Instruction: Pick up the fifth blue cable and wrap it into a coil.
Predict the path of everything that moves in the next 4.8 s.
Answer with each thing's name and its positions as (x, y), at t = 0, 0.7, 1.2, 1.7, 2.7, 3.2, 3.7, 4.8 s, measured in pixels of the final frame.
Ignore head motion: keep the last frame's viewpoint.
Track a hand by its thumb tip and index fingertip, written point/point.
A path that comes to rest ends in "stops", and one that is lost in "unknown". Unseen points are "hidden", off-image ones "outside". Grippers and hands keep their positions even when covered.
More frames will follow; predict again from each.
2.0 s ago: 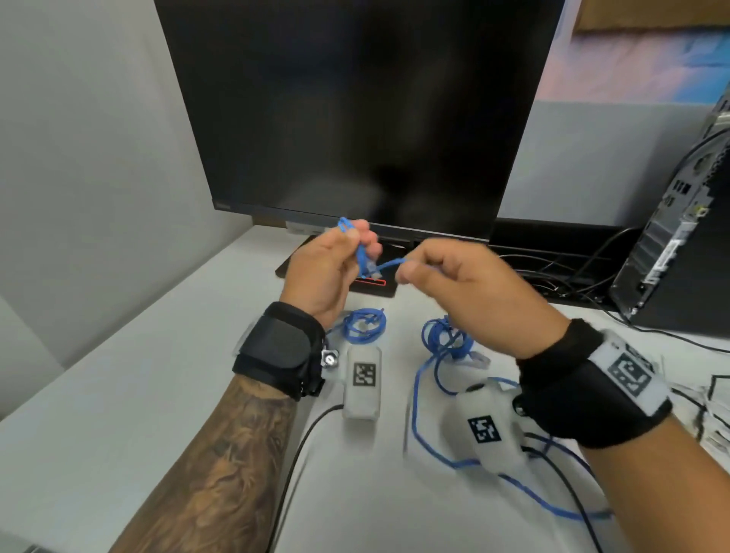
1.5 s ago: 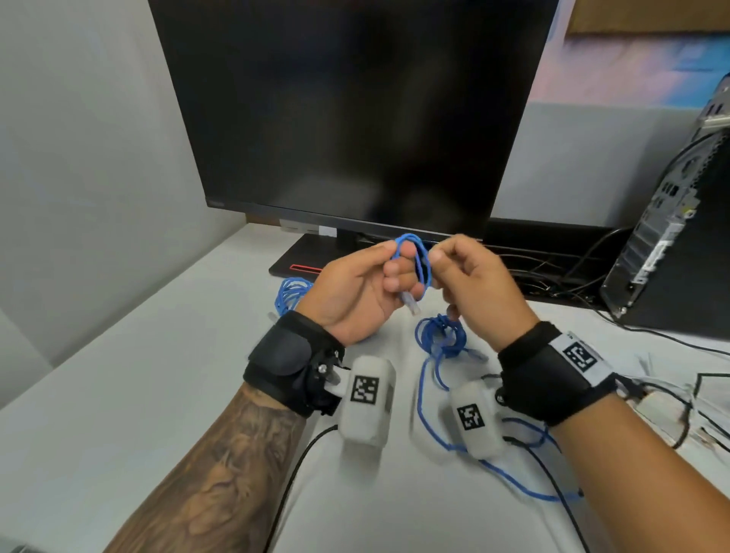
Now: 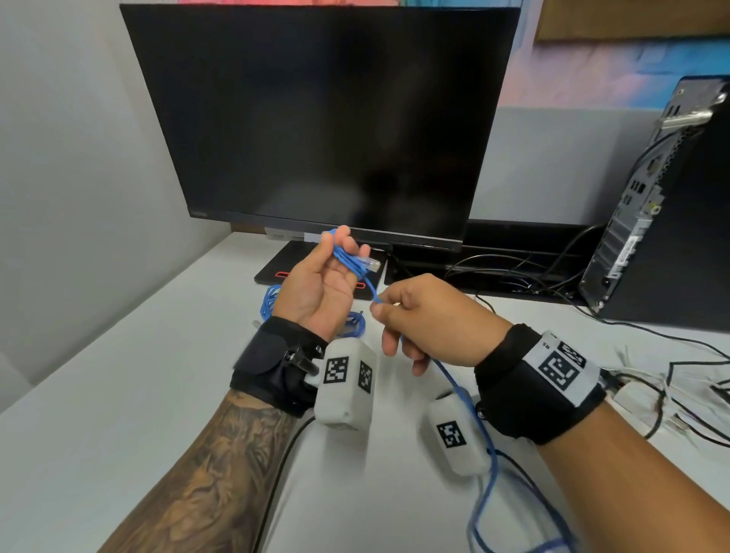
blue ethernet cable: (358, 269) (391, 264) (353, 261) (378, 252) (402, 299) (411, 327) (390, 323) (391, 314)
left hand: (330, 237)/(348, 231) (366, 238)/(391, 250) (345, 235)/(364, 244) (350, 232)/(371, 240) (385, 265)/(392, 295) (392, 290)/(407, 313) (375, 287)/(382, 312) (368, 286)/(376, 306)
right hand: (373, 307)/(372, 325) (418, 260)/(409, 279) (380, 281)/(379, 305) (411, 273)/(418, 287) (430, 257)/(425, 284) (413, 335)/(420, 345) (448, 297)/(453, 323) (477, 281)/(476, 296)

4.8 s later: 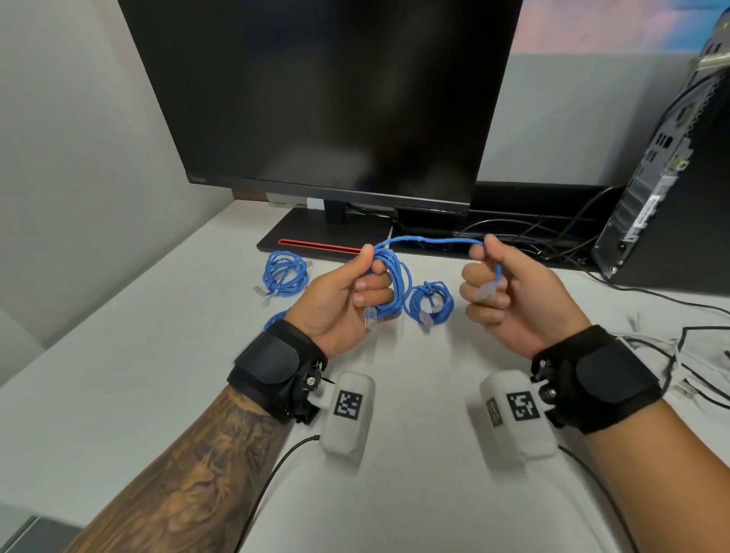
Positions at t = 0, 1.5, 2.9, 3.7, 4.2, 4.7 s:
blue ethernet cable: (392, 278) (429, 295) (431, 313) (406, 290) (415, 283) (417, 279)
left hand: (369, 249)/(377, 269) (418, 264)/(425, 289) (434, 264)/(448, 294) (404, 262)/(416, 276) (400, 255)/(423, 265) (404, 258)/(429, 259)
right hand: (483, 243)/(481, 258) (434, 250)/(430, 267) (449, 245)/(434, 237) (505, 207)/(492, 212) (446, 263)/(432, 256) (402, 276)/(410, 251)

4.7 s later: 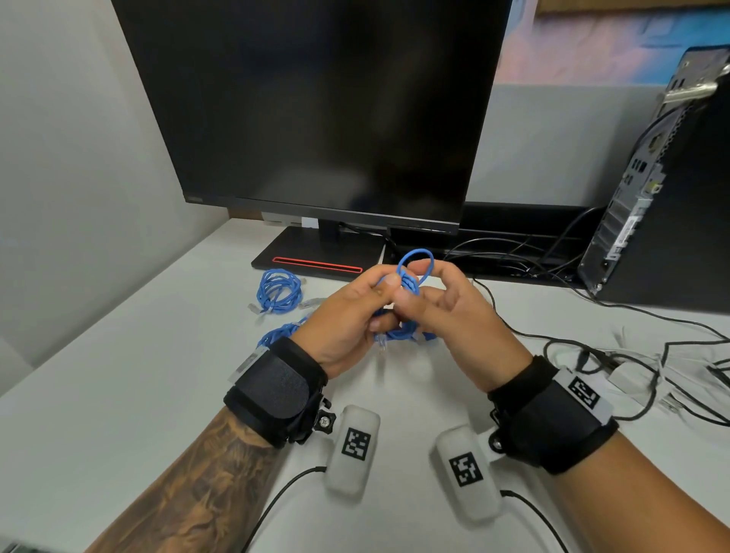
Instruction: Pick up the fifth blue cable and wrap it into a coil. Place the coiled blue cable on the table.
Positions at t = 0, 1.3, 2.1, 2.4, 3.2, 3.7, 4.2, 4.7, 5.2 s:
blue ethernet cable: (408, 296) (398, 298) (412, 321) (428, 322) (407, 294) (418, 286) (419, 285) (400, 299) (380, 341)
left hand: (396, 276)/(421, 277) (400, 278)/(406, 281) (421, 286)/(430, 300) (431, 291)/(447, 300) (405, 271)/(423, 255) (417, 270)/(425, 256) (415, 249)/(421, 239) (388, 265)/(396, 259) (379, 313)/(380, 304)
right hand: (394, 294)/(401, 270) (424, 288)/(427, 279) (440, 256)/(419, 262) (468, 242)/(453, 245) (438, 271)/(419, 269) (404, 278)/(397, 282) (418, 291)/(432, 276) (433, 284)/(442, 295) (615, 348)/(619, 342)

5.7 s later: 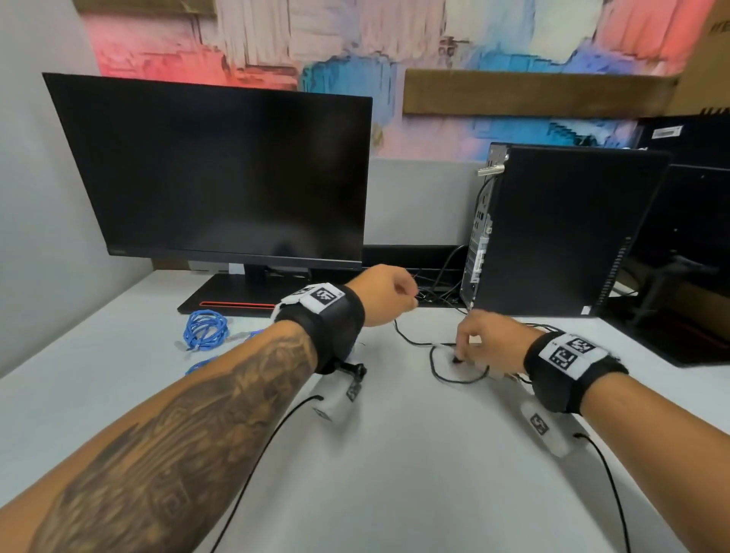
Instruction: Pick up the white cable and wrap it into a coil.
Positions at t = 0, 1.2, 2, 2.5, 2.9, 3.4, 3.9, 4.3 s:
white USB cable: hidden (435, 281) (409, 246) (393, 258) (382, 252) (382, 262) (364, 278) (370, 249)
thin black cable: (459, 360) (494, 354) (514, 335) (507, 355) (491, 361) (482, 350) (510, 373) (484, 362)
left hand: (414, 301)/(418, 294) (440, 279)/(445, 290) (407, 206)/(421, 220) (380, 220)/(392, 233) (369, 216)/(381, 230) (365, 226)/(378, 238) (356, 248)/(366, 263) (365, 216)/(376, 231)
right hand: (460, 355)/(466, 360) (482, 274)/(467, 265) (543, 314)/(536, 321) (515, 252)/(519, 253) (517, 321)/(505, 292) (480, 237)/(489, 252) (561, 254)/(559, 274) (466, 280)/(467, 269)

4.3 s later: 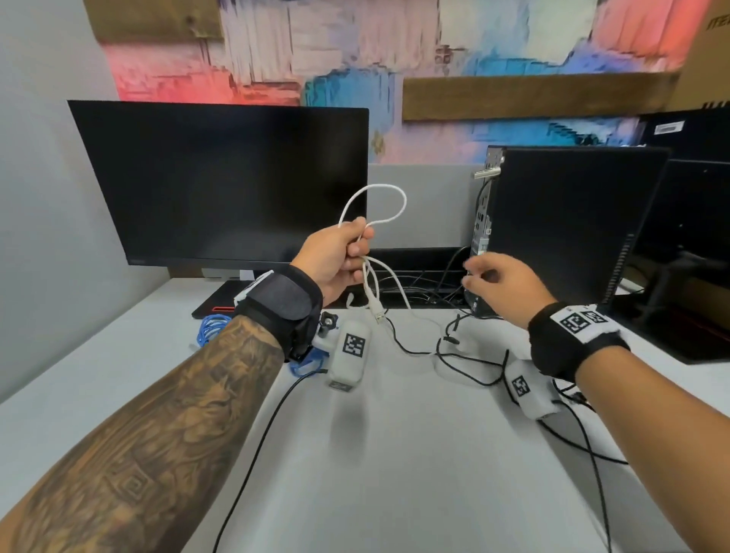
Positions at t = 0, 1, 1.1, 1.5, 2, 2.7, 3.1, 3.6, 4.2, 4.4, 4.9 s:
white USB cable: (372, 253) (345, 217) (343, 225) (317, 233) (315, 218) (290, 213) (280, 211) (292, 226) (249, 214) (237, 202) (336, 262)
left hand: (361, 222)/(372, 235) (317, 169)/(331, 182) (308, 177)/(323, 190) (272, 194)/(289, 204) (271, 175)/(286, 188) (242, 161)/(259, 176) (236, 162)/(253, 175) (257, 182)/(272, 195) (191, 163)/(206, 175) (186, 149)/(198, 161) (333, 261)/(343, 241)
right hand: (463, 280)/(464, 270) (441, 276)/(437, 290) (455, 264)/(460, 269) (497, 259)/(501, 267) (479, 248)/(466, 267) (480, 269)/(462, 317) (479, 266)/(472, 294) (472, 252)/(472, 280) (462, 320)/(475, 343) (453, 307)/(460, 329) (371, 216)/(381, 199)

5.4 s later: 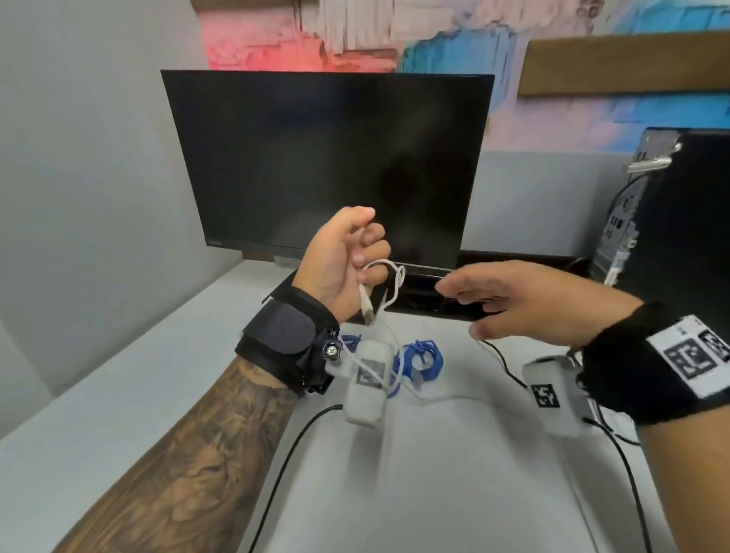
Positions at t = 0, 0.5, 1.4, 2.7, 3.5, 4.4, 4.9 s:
white USB cable: (384, 299) (433, 282) (387, 225) (403, 220) (459, 239) (439, 237) (387, 206)
left hand: (376, 218)/(363, 232) (445, 208)/(450, 212) (373, 185)/(382, 170) (391, 192)/(409, 182) (445, 233)/(460, 259) (435, 232)/(455, 253) (385, 189)/(403, 186)
right hand: (462, 335)/(432, 297) (447, 222)/(447, 229) (394, 269)/(394, 281) (414, 282)/(407, 278) (486, 214)/(476, 206) (470, 198)/(466, 206) (418, 250)/(420, 272)

